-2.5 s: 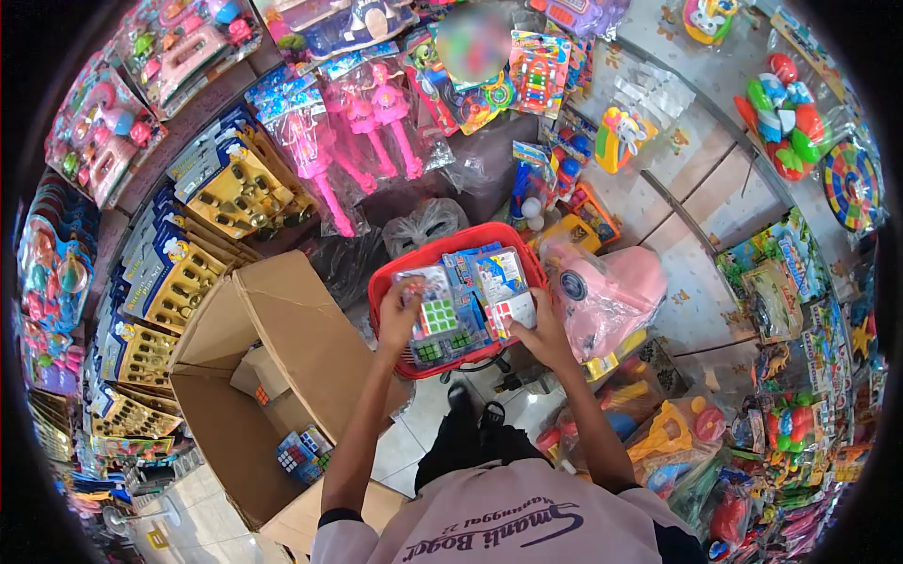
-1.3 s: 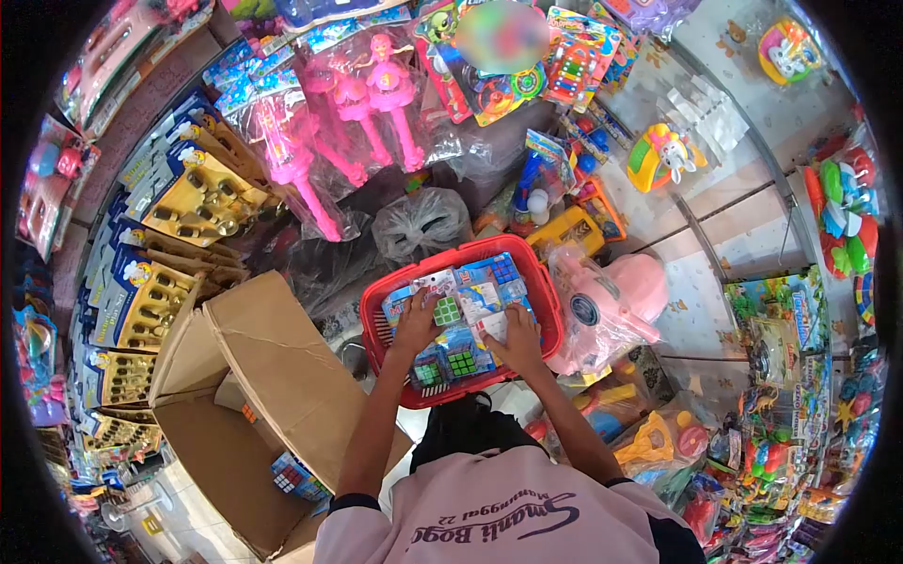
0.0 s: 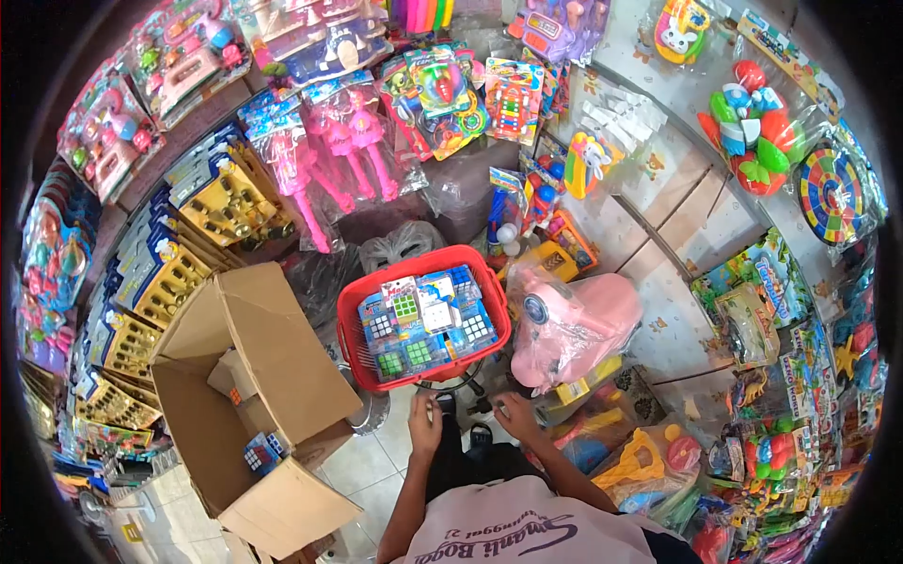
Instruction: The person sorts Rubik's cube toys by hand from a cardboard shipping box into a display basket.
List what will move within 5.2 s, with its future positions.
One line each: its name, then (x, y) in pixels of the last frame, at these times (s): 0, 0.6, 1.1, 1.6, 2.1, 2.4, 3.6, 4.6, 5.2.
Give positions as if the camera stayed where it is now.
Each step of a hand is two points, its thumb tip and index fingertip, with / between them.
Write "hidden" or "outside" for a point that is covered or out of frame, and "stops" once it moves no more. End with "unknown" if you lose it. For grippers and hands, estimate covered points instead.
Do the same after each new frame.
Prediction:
green and yellow cube on blue blister card: hidden (229, 381) (229, 381) (229, 381) (229, 381) (229, 381) (230, 379) (228, 415) (229, 420)
left hand: (436, 402)/(435, 392) (423, 483)/(421, 483) (394, 504)/(394, 500) (312, 543)/(306, 539) (229, 526)/(217, 513) (220, 478)/(215, 462) (249, 383)/(242, 378) (224, 408)/(227, 406) (223, 407)/(225, 407)
right hand: (494, 410)/(496, 400) (504, 446)/(505, 448) (446, 459)/(450, 460) (404, 501)/(400, 497) (285, 491)/(285, 482) (195, 440)/(192, 430) (251, 370)/(246, 349) (241, 378)/(235, 362) (234, 379)/(229, 374)

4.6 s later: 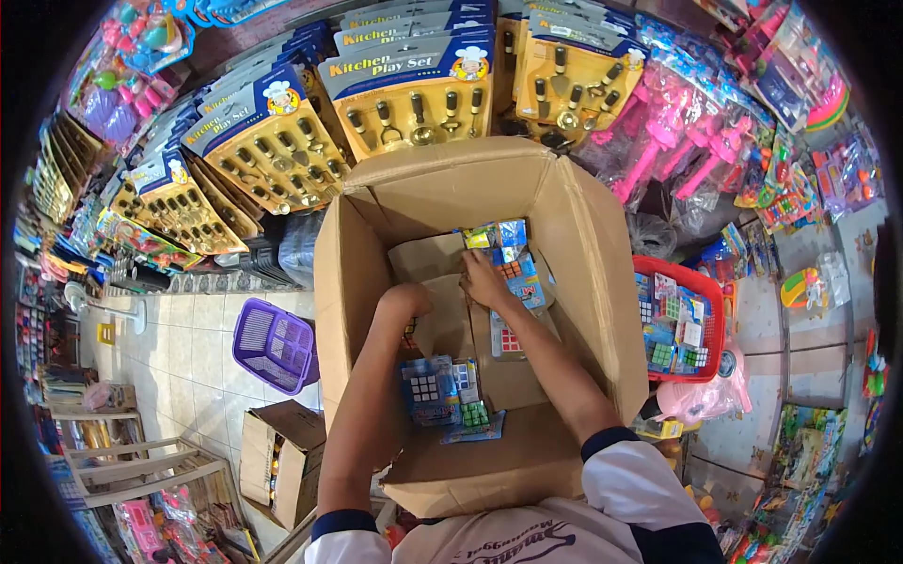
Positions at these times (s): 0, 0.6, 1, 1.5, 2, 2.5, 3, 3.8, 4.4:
green and yellow cube on blue blister card: (413, 317) (415, 326) (437, 330) (459, 359) (500, 387) (631, 422) (722, 430) (718, 331) (671, 318)
red and blue cube on blue blister card: (440, 262) (434, 267) (459, 273) (525, 323) (621, 388) (717, 461) (753, 449) (748, 358) (723, 343)
left hand: (426, 311)/(419, 306) (428, 309)/(416, 307) (440, 308)/(434, 309) (436, 347)/(435, 324) (479, 394)/(484, 361) (628, 445)/(617, 413) (727, 449)/(721, 431) (728, 345)/(718, 334) (678, 322)/(669, 305)
right hand: (465, 280)/(464, 256) (456, 279)/(448, 268) (476, 274)/(466, 258) (549, 336)/(557, 314) (657, 423)/(652, 394) (724, 523)/(728, 471) (758, 472)/(763, 456) (759, 378)/(758, 364) (728, 356)/(739, 342)

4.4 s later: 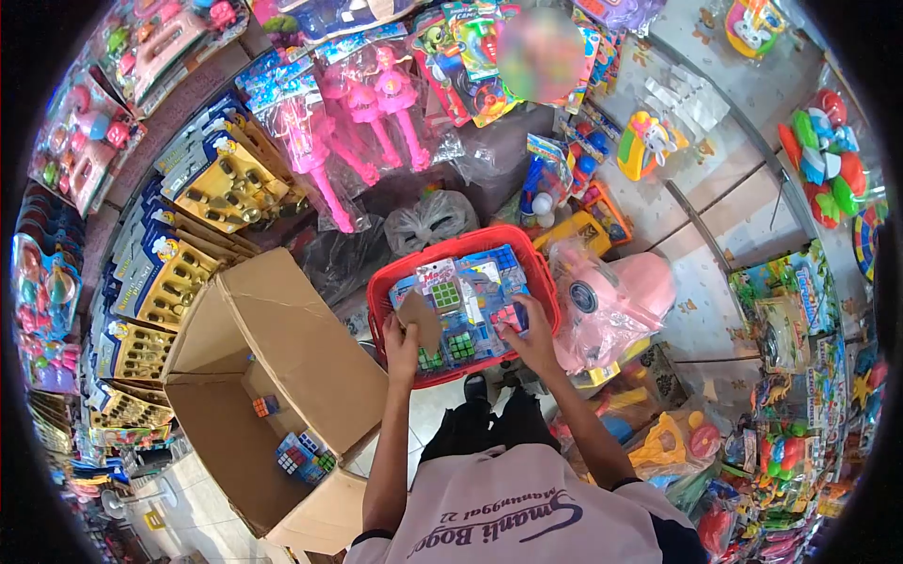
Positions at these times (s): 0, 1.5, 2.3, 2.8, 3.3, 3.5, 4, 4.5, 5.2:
green and yellow cube on blue blister card: (419, 319) (406, 303) (403, 314) (405, 324) (410, 334) (410, 334) (411, 337) stops
red and blue cube on blue blister card: (498, 309) (475, 298) (444, 297) (441, 309) (449, 327) stops
left hand: (414, 325)/(404, 310) (414, 315)/(392, 302) (418, 340)/(399, 311) (413, 350)/(401, 322) (424, 370)/(413, 338) (428, 366)/(415, 335) (433, 353)/(412, 337) (438, 360)/(420, 343) (486, 406)/(477, 395)
right hand: (504, 325)/(517, 297) (478, 312)/(482, 284) (437, 315)/(445, 284) (446, 336)/(431, 303) (457, 360)/(437, 331) (461, 364)/(441, 334) (464, 364)/(449, 334) (464, 368)/(449, 337) (506, 389)/(506, 371)

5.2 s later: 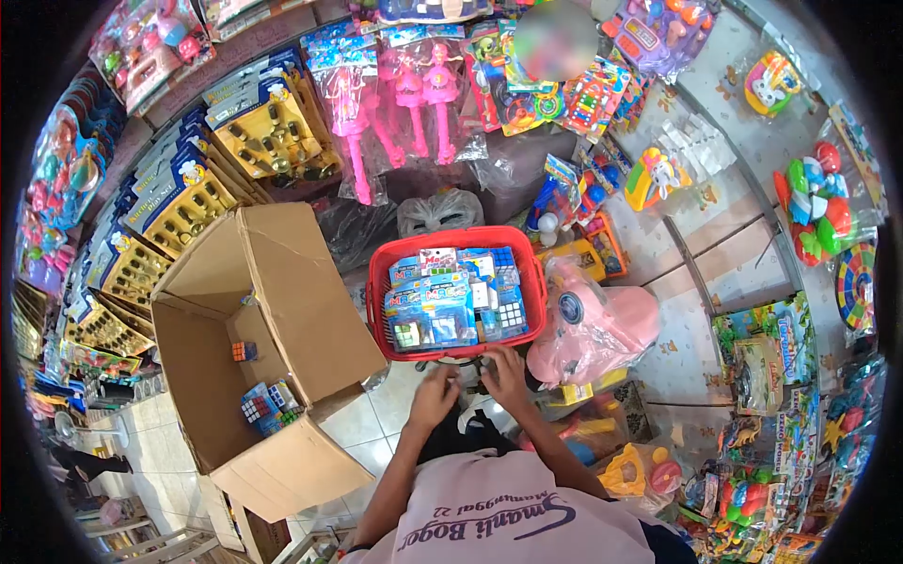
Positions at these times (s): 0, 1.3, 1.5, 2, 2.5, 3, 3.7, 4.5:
white and green cube on blue Magic card: (258, 406) (258, 406) (258, 406) (258, 406) (258, 406) (260, 417) (227, 361) (209, 350)
yellow-faced black cube on blue card: hidden (305, 329) (305, 329) (305, 329) (299, 334) (294, 339) (255, 373) (216, 374)
left hand: (463, 382)/(456, 371) (327, 497)/(330, 493) (242, 506)/(245, 502) (177, 431)/(178, 424) (255, 407)/(253, 391) (258, 414)/(251, 391) (221, 372)/(208, 347) (205, 375)/(192, 356)
right hand: (485, 372)/(488, 353) (420, 459)/(422, 455) (414, 459)/(412, 455) (262, 430)/(267, 418) (266, 377)/(277, 363) (267, 370)/(278, 356) (238, 362)/(238, 352) (270, 324)/(272, 309)

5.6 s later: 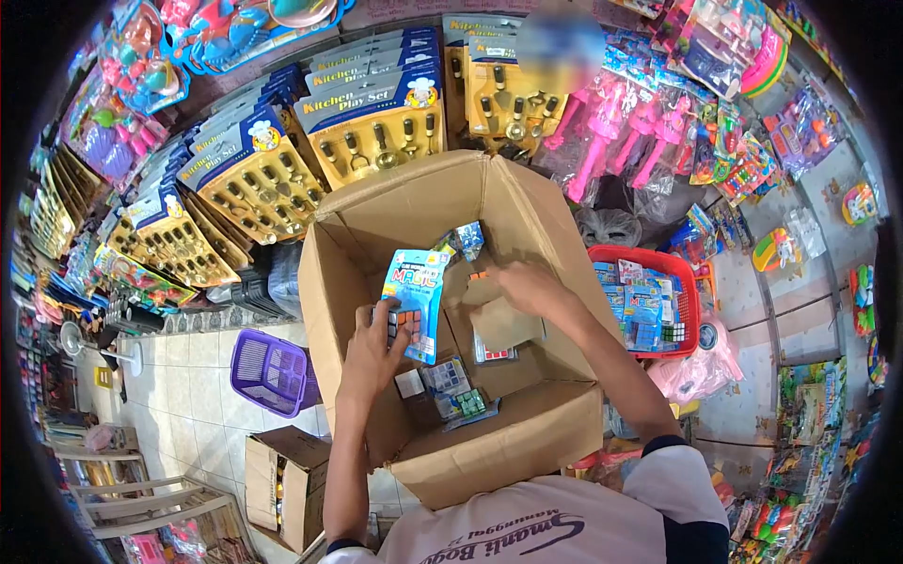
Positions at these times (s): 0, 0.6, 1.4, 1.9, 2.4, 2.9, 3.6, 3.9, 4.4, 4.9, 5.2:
white and green cube on blue Magic card: (412, 300) (471, 375) (540, 511) (629, 486) (684, 441) (698, 355) (661, 274) (651, 267) (646, 246) (621, 271) (611, 275)
orange and blue cube on blue Magic card: (501, 310) (532, 350) (575, 421) (654, 449) (672, 421) (685, 365) (660, 319) (660, 322) (675, 322) stops
yellow-faced black cube on blue card: (420, 343) (504, 388) stops
left hand: (408, 328)/(393, 304) (452, 421)/(440, 382) (518, 498)/(521, 463) (617, 469)/(619, 456) (675, 432)/(678, 424) (694, 351)/(691, 342) (655, 268)/(654, 266) (645, 260)/(644, 259) (645, 239)/(639, 232) (605, 264)/(599, 254) (611, 286)/(601, 268)
right hand: (503, 282)/(495, 274) (547, 342)/(538, 330) (589, 504)/(594, 483) (731, 467)/(696, 440) (716, 456)/(704, 420) (730, 394)/(724, 375) (681, 336)/(695, 322) (686, 341)/(695, 322) (704, 294)/(710, 271) (642, 294)/(641, 265) (625, 298)/(621, 271)

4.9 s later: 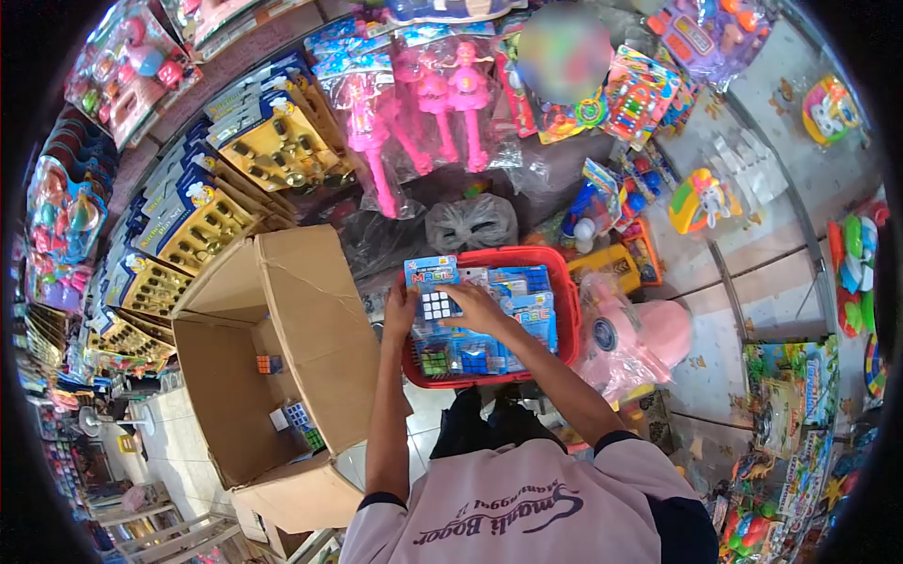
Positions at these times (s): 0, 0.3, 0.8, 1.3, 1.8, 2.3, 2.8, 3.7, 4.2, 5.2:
left hand: (413, 288)/(409, 277) (425, 311)/(413, 293) (437, 325)/(421, 296) (471, 393)/(465, 381) (460, 444)/(454, 442) (444, 457)/(443, 454) (396, 490)/(395, 486) (259, 508)/(244, 493) (271, 496)/(262, 484) (295, 455)/(295, 444)
right hand: (441, 324)/(438, 288) (436, 325)/(428, 294) (441, 328)/(432, 296) (511, 403)/(508, 394) (534, 428)/(536, 430) (514, 429)/(517, 431) (473, 452)/(475, 451) (358, 474)/(363, 463) (249, 429)/(254, 410) (309, 425)/(320, 411)

